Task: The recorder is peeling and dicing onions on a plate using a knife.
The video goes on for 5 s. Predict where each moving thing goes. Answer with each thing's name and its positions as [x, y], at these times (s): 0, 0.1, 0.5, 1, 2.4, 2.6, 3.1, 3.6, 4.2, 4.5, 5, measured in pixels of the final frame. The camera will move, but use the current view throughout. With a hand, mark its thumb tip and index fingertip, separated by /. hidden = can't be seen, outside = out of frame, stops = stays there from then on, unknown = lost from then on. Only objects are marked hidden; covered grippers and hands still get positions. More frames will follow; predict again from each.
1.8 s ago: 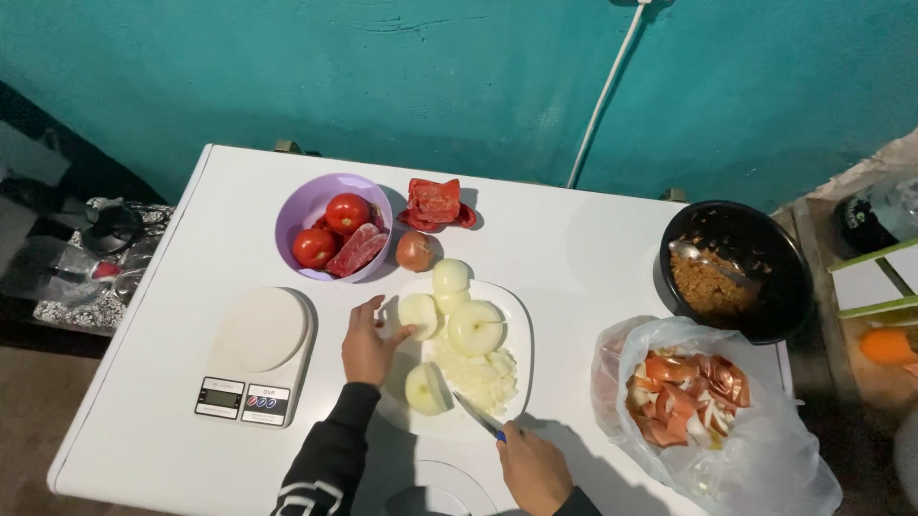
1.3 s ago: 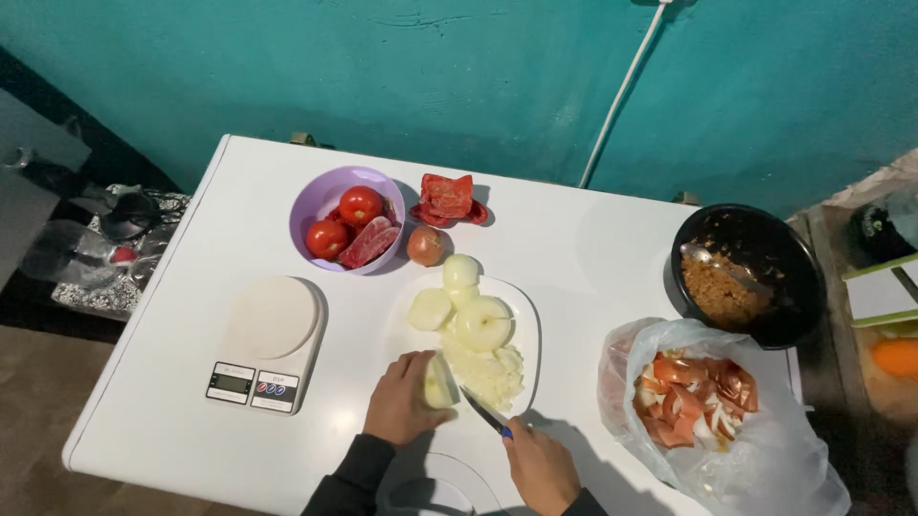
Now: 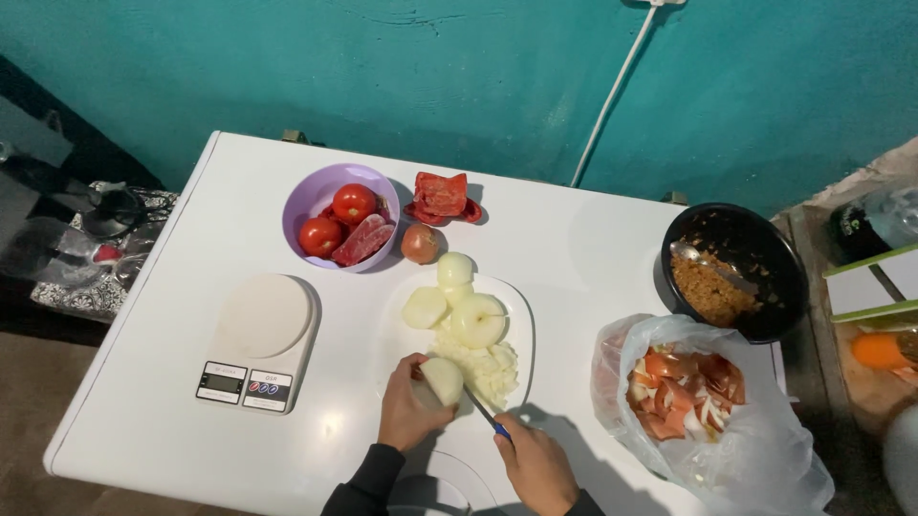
blue-handled knife: [489, 416] [491, 413] [486, 407] [489, 399] [466, 397] [473, 403] [452, 382] [473, 409] [446, 379] [461, 400] [441, 384]
left hand: [453, 410]/[425, 361] [459, 407]/[431, 360] [442, 405]/[413, 348] [437, 401]/[422, 351] [438, 397]/[440, 353] [439, 403]/[437, 354] [439, 396]/[419, 349] [443, 399]/[421, 359] [443, 394]/[422, 362] [444, 401]/[417, 355] [446, 397]/[402, 344]
right hand: [498, 437]/[498, 422] [498, 433]/[499, 416] [498, 429]/[497, 410] [501, 424]/[503, 406] [466, 415]/[480, 417] [483, 429]/[496, 432] [454, 397]/[470, 404] [479, 434]/[496, 444] [448, 399]/[452, 405] [472, 429]/[486, 436] [447, 407]/[462, 411]

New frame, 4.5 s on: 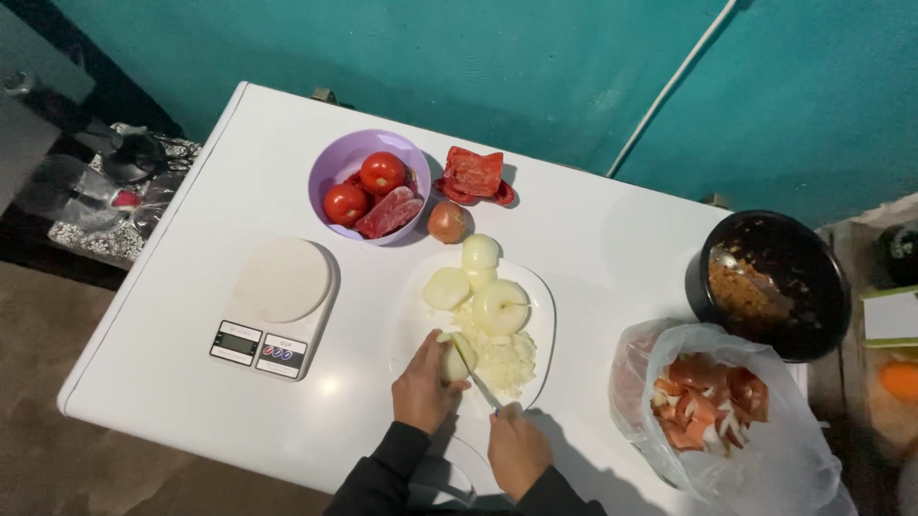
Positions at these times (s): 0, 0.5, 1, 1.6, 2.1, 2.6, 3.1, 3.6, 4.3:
blue-handled knife: [482, 387] [465, 370] [474, 381] [465, 376] [472, 383] [463, 378] [458, 369] [460, 378] [473, 395]
left hand: [466, 387]/[443, 339] [468, 383]/[429, 327] [461, 378]/[439, 339] [459, 377]/[437, 342] [460, 381]/[437, 346] [460, 379]/[434, 348] [459, 381]/[436, 347] [457, 378]/[432, 348] [454, 378]/[430, 351]
right hand: [492, 417]/[505, 424] [470, 393]/[484, 399] [482, 411]/[491, 420] [468, 396]/[484, 404] [480, 415]/[489, 422] [467, 401]/[484, 408] [461, 392]/[469, 400] [466, 402]/[484, 407] [485, 424]/[500, 434]

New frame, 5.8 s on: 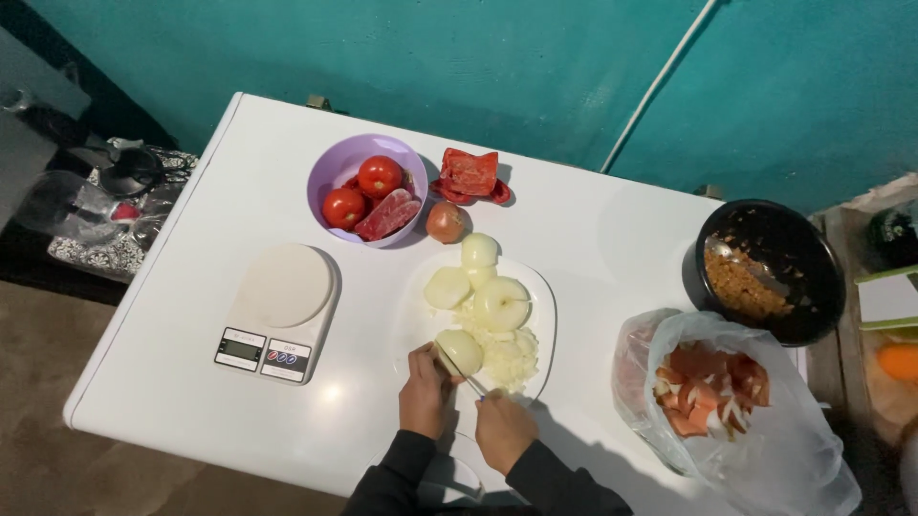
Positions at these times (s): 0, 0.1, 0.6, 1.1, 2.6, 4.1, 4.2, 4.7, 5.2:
blue-handled knife: [469, 380] [474, 390] [467, 379] [473, 385] [464, 376] [528, 394] [528, 397] stops
thin onion slice: hidden hidden [442, 325] [429, 295] [429, 295] [427, 276] [424, 279] [424, 279] hidden
left hand: [457, 374]/[435, 351] [458, 374]/[434, 350] [460, 374]/[432, 350] [463, 377]/[435, 351] [457, 374]/[436, 349] [428, 305]/[419, 275] [422, 297]/[414, 271] [420, 287]/[415, 276] [450, 339]/[455, 328]
right hand: [477, 404]/[491, 412] [486, 414]/[497, 420] [475, 405]/[493, 411] [481, 409]/[496, 418] [471, 398]/[487, 403] [534, 421]/[551, 419] [533, 422]/[549, 422] [530, 425]/[547, 421] [524, 423]/[540, 414]

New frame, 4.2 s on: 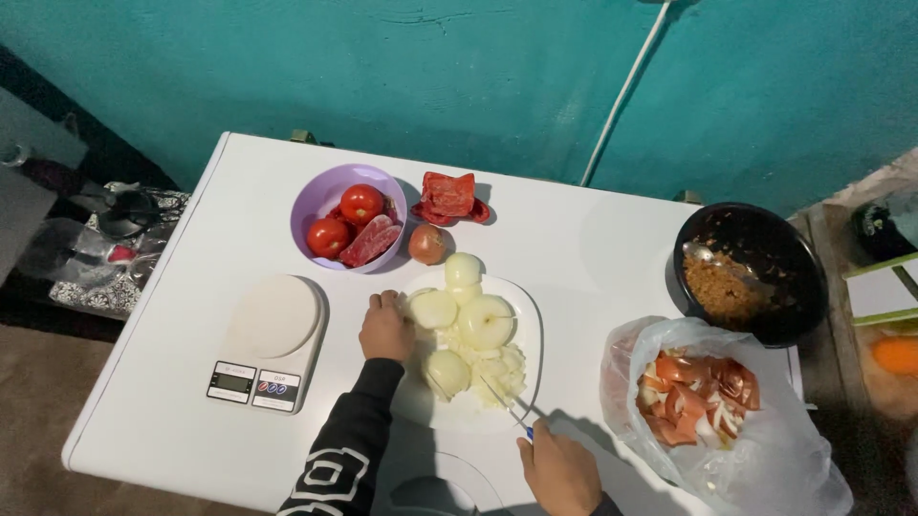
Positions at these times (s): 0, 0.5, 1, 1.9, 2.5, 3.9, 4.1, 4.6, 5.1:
blue-handled knife: [515, 416] [511, 418] [509, 418] [512, 411] [505, 415] [484, 403] [482, 385] [478, 381] [470, 379]
left hand: [407, 320]/[398, 295] [405, 310]/[399, 300] [432, 362]/[436, 350] [438, 395]/[467, 357] [460, 418]/[457, 355] [442, 389]/[435, 341] [450, 389]/[438, 343] [470, 391]/[436, 347] [458, 378]/[438, 344]
right hand: [520, 441]/[538, 440] [517, 445]/[535, 440] [511, 443]/[528, 432] [520, 446]/[535, 426] [519, 447]/[516, 406] [494, 430]/[487, 399] [495, 418]/[488, 384] [495, 416]/[485, 379] [485, 413]/[477, 381]

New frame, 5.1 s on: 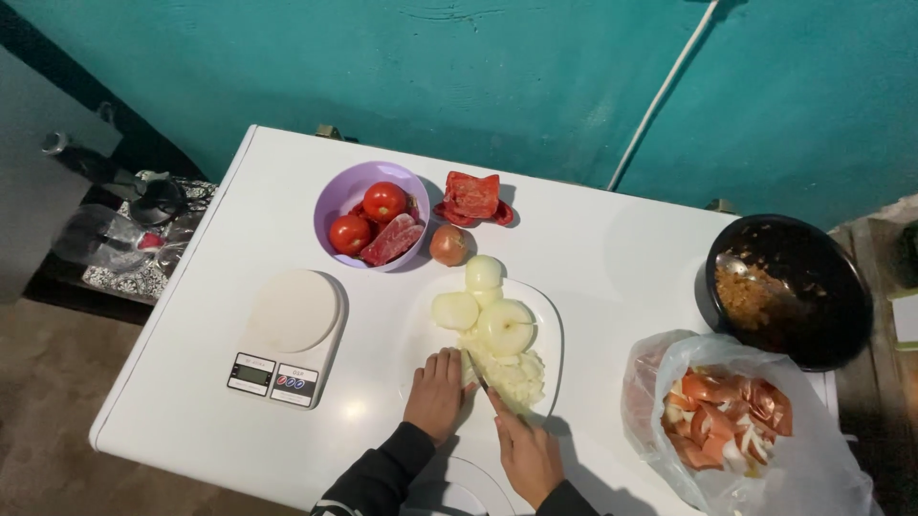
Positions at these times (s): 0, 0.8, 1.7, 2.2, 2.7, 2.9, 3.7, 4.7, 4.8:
blue-handled knife: [485, 386] [498, 404] [475, 387] [479, 396] [503, 414] [484, 395] [472, 394] [504, 412] [491, 420]
left hand: [472, 383]/[453, 348] [469, 382]/[449, 346] [455, 397]/[445, 357] [452, 395]/[445, 355] [463, 393]/[443, 349] stops
right hand: [498, 421]/[492, 388] [527, 449]/[507, 406] [479, 410]/[491, 414] [485, 424]/[495, 427] [513, 449]/[527, 437] [489, 428]/[507, 423] [477, 419]/[490, 420] [518, 448]/[533, 434] [500, 455]/[515, 453]

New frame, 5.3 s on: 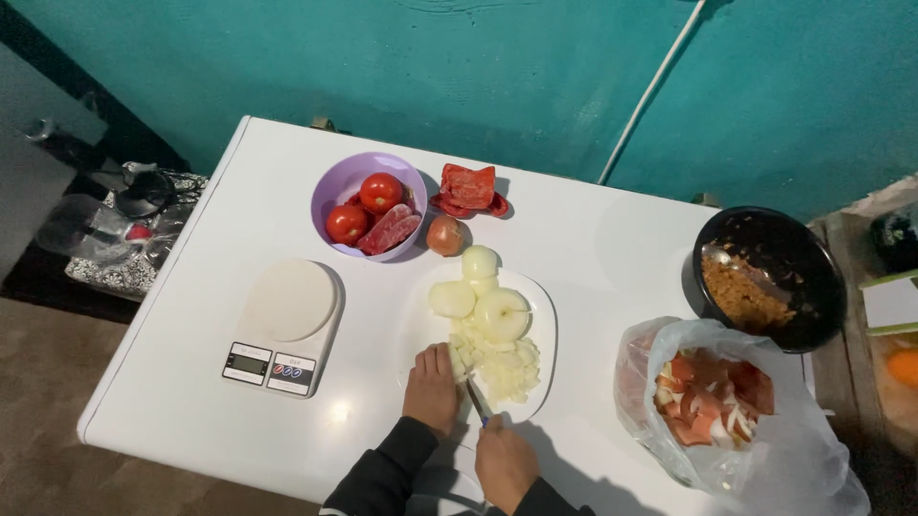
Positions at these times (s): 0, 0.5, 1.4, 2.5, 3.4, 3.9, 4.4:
blue-handled knife: [479, 403] [479, 404] [462, 371] [459, 369] [458, 385] [452, 367] [456, 370]
right hand: [479, 435]/[492, 436] [500, 448]/[510, 425] [477, 412]/[482, 403] [473, 398]/[479, 395] [479, 425]/[485, 410] [463, 393]/[469, 389] [473, 402]/[478, 395]

